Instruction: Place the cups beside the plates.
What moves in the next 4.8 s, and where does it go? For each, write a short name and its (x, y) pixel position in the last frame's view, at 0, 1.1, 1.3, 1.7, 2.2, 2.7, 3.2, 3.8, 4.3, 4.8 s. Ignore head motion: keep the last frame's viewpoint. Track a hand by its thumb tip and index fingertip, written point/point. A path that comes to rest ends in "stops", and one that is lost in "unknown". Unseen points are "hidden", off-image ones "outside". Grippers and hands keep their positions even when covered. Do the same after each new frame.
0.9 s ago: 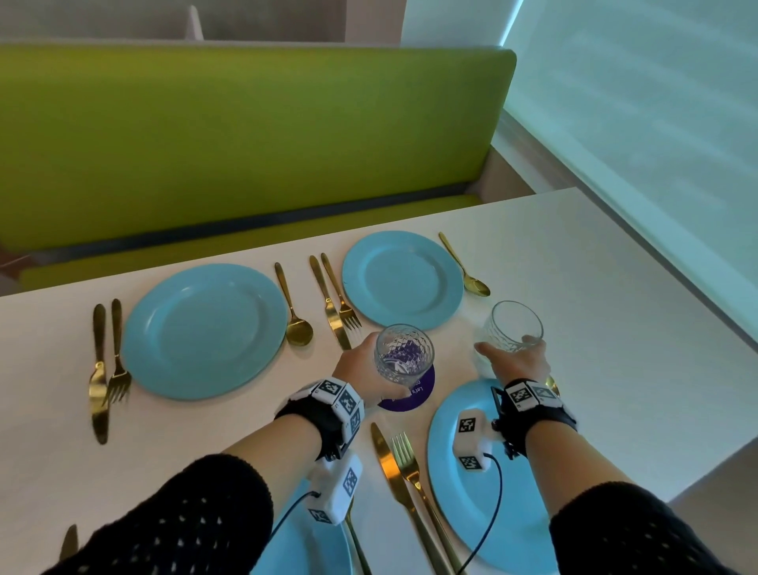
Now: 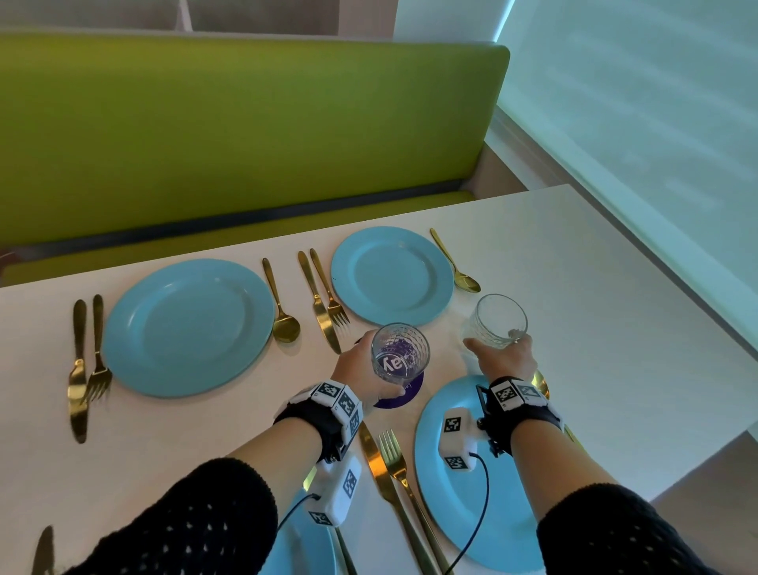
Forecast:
clear textured glass: hidden hidden outside outside outside outside outside (81, 442) (97, 443) (98, 454)
clear textured glass: hidden outside outside outside outside outside (136, 413) (309, 382) stops
left hand: (407, 393)/(383, 333) (325, 409)/(282, 349) (217, 464)/(211, 417) outside outside outside outside (112, 485)/(100, 400) (125, 484)/(112, 401) (121, 499)/(118, 412)
right hand: (470, 338)/(508, 336) (454, 386)/(510, 376) (385, 421)/(421, 406) (10, 522)/(52, 485) outside outside (74, 462)/(164, 411) (267, 413)/(335, 389) (267, 416)/(336, 392) (278, 432)/(349, 398)

